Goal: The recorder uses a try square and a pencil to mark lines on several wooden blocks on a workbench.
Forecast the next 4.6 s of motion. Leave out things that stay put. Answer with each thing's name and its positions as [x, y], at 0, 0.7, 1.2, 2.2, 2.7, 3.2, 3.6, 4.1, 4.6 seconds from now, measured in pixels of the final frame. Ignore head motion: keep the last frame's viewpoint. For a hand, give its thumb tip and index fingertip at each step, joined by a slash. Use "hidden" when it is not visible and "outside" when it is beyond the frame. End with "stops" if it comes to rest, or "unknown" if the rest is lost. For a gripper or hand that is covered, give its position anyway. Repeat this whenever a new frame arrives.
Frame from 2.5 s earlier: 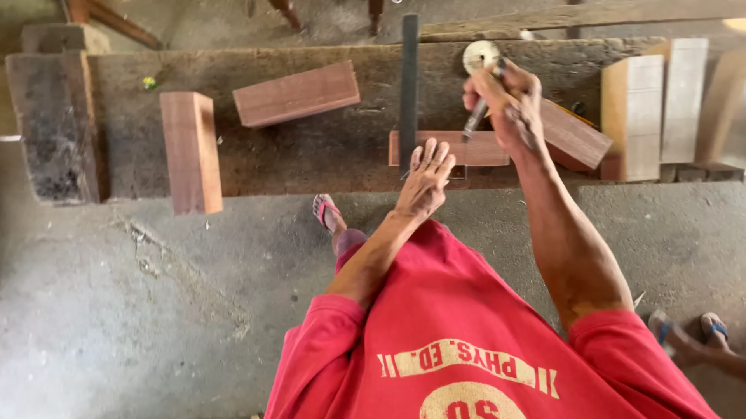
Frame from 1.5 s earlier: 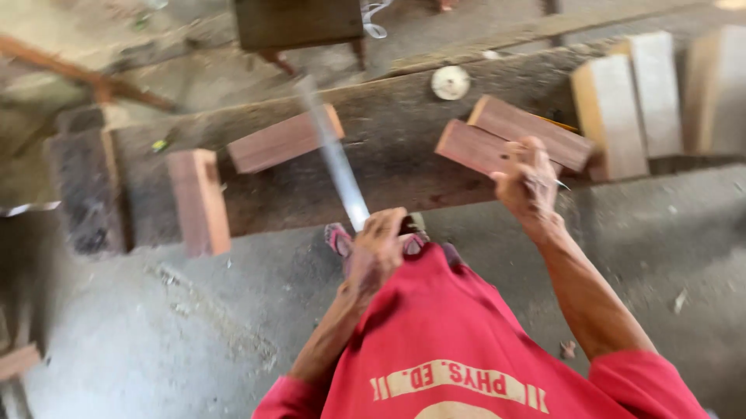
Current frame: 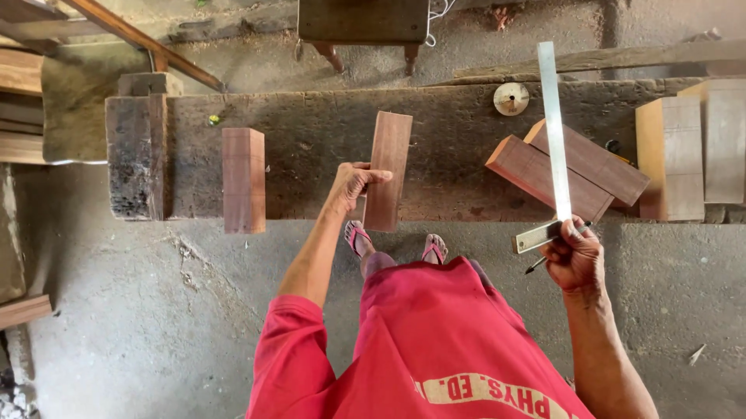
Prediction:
metal try square: [557, 157] [522, 154] [410, 136] [418, 121] [416, 123] [411, 125] stops
pen-like marking pencil: [552, 253] [529, 253] [451, 211] [446, 203] [466, 195] [453, 151] [454, 152] [452, 149] [477, 203]
left hand: [386, 176]/[381, 169] [392, 177]/[401, 188] [426, 208]/[416, 156] [412, 200]/[427, 167] stops
right hand: [571, 223]/[568, 222] [535, 219]/[536, 214] [436, 185]/[439, 187] [437, 174]/[438, 174] [458, 187]/[461, 191] [450, 155]/[450, 142] [452, 154]/[449, 146] [449, 149]/[446, 143] [467, 190]/[466, 201]

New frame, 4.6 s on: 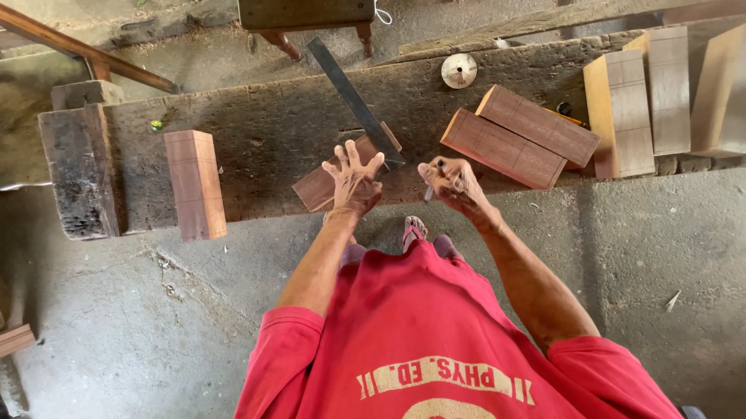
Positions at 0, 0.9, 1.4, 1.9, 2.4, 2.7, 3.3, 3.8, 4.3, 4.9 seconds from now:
metal try square: [358, 106] [320, 134] [328, 131] stops
pen-like marking pencil: [434, 180] [375, 214] [376, 212] [378, 211] [378, 211] [378, 210] [378, 209] [401, 201] [373, 153] [393, 186]
left hand: [375, 185]/[381, 155] [341, 208]/[330, 166] [342, 206]/[348, 174] [345, 205]/[348, 174] [343, 205]/[348, 174] [342, 206]/[348, 173] [343, 205]/[349, 173] [348, 202]/[349, 173] [344, 203]/[348, 172] [341, 202]/[346, 172]
right hand: [422, 169]/[423, 180] [358, 186]/[361, 189] [360, 186]/[367, 189] [362, 184]/[365, 189] [361, 185]/[364, 188] [361, 184]/[363, 188] [362, 183]/[365, 187] [386, 184]/[395, 205] [371, 162]/[371, 145] [383, 190]/[386, 193]

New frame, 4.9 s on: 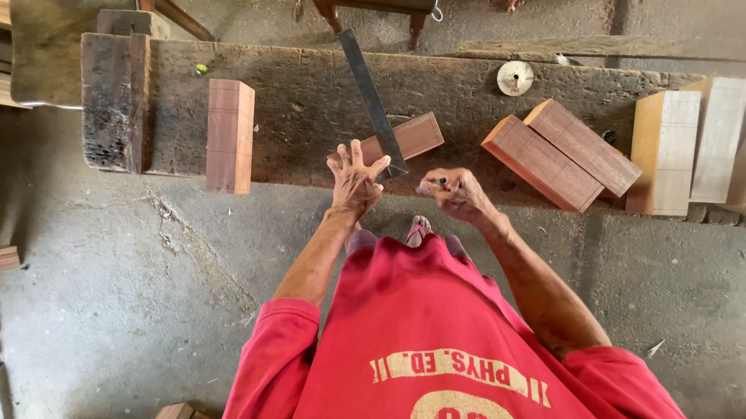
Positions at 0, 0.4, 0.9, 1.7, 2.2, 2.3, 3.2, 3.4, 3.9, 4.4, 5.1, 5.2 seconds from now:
metal try square: [377, 113] [358, 149] [369, 124] [362, 115] [362, 114] [361, 115] [365, 113] [364, 112] [352, 93] [354, 94] [369, 128] [364, 114]
pen-like marking pencil: [434, 183] [424, 214] [449, 190] [446, 176] [447, 176] [447, 176] [453, 113] [395, 110] [352, 142] [351, 142] [343, 106] [354, 108]
left hand: [374, 188]/[387, 160] [394, 204]/[386, 189] [403, 202]/[399, 191] [410, 160]/[415, 128] [412, 161]/[416, 129] stops
right hand: [423, 184]/[424, 189] [418, 202]/[415, 217] [430, 170]/[434, 174] [425, 154]/[426, 155] [425, 152]/[425, 155] [424, 152]/[425, 155] [441, 111]/[463, 127] [383, 107]/[393, 119] [336, 139]/[351, 137] [335, 141]/[346, 139] [338, 97]/[347, 112] [344, 102]/[364, 112]

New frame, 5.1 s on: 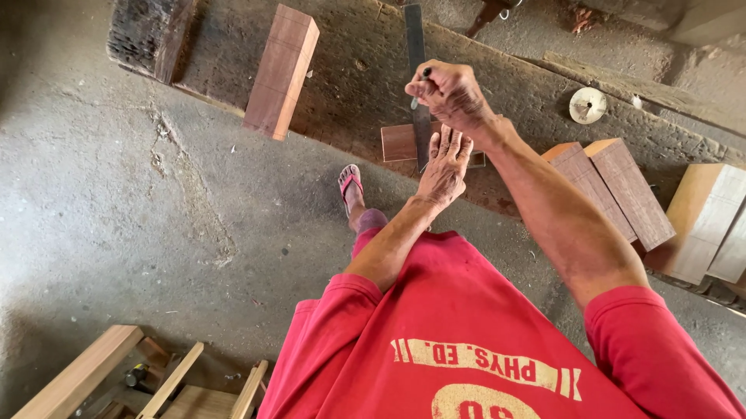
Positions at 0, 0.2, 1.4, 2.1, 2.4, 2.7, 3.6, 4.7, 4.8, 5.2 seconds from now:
metal try square: [421, 119] [421, 103] [416, 78] [407, 95] [400, 91] [401, 89] [399, 88] [399, 79] [398, 72] [398, 105]
pen-like marking pencil: [420, 90] [431, 96] [410, 130] [420, 99] [406, 114] [409, 116] [403, 121] [389, 125] [390, 111] [513, 109]
left hand: [455, 173]/[469, 135] [455, 171]/[469, 134] [453, 172]/[466, 140] [441, 173]/[458, 137] [435, 176]/[452, 137] [433, 176]/[450, 138] [435, 174]/[451, 138] [434, 173]/[448, 140] [433, 173]/[448, 142] [448, 173]/[455, 146]
right hand: [418, 78]/[421, 97] [423, 86]/[439, 104] [397, 121]/[406, 123] [413, 91]/[418, 100] [399, 105]/[408, 112] [399, 110]/[409, 113] [393, 115]/[399, 116] [377, 121]/[385, 121] [381, 104]/[388, 109] [511, 69]/[502, 92]

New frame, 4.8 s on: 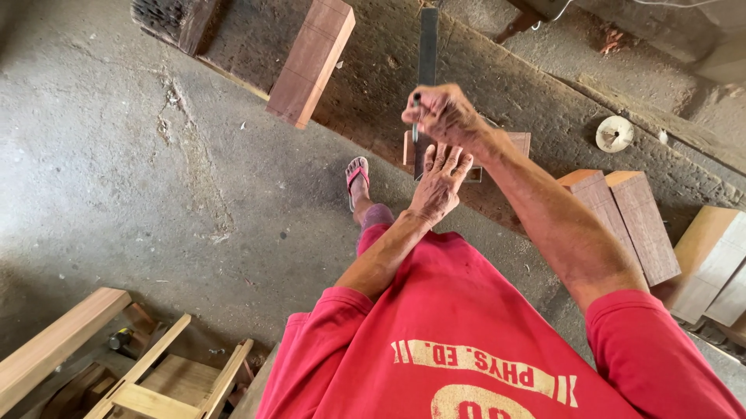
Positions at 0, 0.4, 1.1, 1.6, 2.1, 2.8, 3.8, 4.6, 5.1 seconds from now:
metal try square: [427, 77] [424, 112] [685, 224] [629, 220] [621, 213] [551, 183] [530, 120] [522, 121] [523, 122]
pen-like marking pencil: [416, 119] [546, 133] [609, 307] [580, 302] [584, 299] [540, 270] [510, 215] [556, 172] [562, 191]
reddish-brown wooden block: [467, 149] [464, 151] [467, 154] [466, 147] [463, 152] [471, 163] stops
left hand: [450, 183]/[469, 153] [466, 186]/[477, 160] [483, 175]/[502, 118] [464, 147]/[467, 165] [448, 170]/[446, 140] [457, 188]/[461, 139] [482, 201]/[516, 174] stops
right hand: [409, 111]/[415, 116] [551, 93]/[537, 115] [645, 285]/[645, 282] [604, 279]/[601, 276] [599, 277]/[596, 269] [538, 245]/[537, 239] [522, 181]/[515, 183] [554, 175]/[558, 164] [562, 187]/[564, 199]

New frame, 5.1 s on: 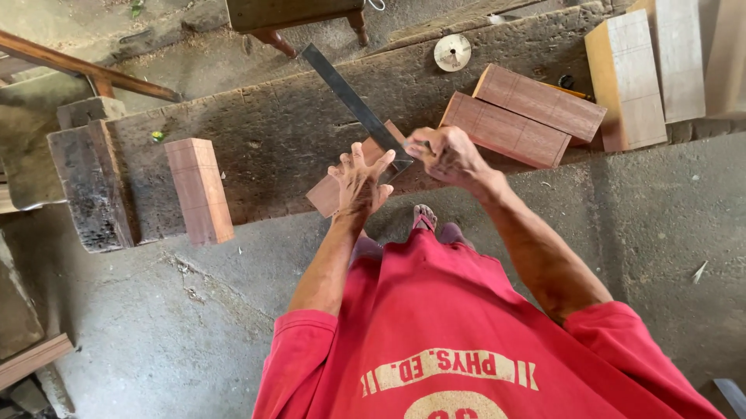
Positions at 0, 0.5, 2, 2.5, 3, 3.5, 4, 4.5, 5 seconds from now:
metal try square: [362, 113] [375, 117] [350, 110] [351, 108] [349, 109] [348, 113] [352, 109] [394, 88] [482, 72]
pen-like marking pencil: [417, 145] [438, 176] [405, 182] [407, 180] [432, 175] [390, 123] [439, 148] [457, 149] [529, 155]
reddish-brown wooden block: [357, 169] [356, 173] [351, 162] [353, 161] [351, 163] [349, 171] [357, 161] [355, 154] [144, 176]
left hand: [387, 191]/[391, 153] [369, 195]/[340, 141] [376, 185]/[379, 146] [378, 185]/[380, 146] [383, 182]/[379, 149] [381, 185]/[377, 149] [388, 179]/[384, 143] [364, 196]/[335, 146] [198, 212]/[169, 209]
right hand: [412, 144]/[427, 149] [417, 155]/[417, 157] [390, 153]/[390, 151] [392, 149]/[392, 149] [421, 157]/[427, 164] [387, 127]/[388, 114] [415, 132]/[434, 146] [443, 123]/[445, 118] [532, 123]/[536, 129]

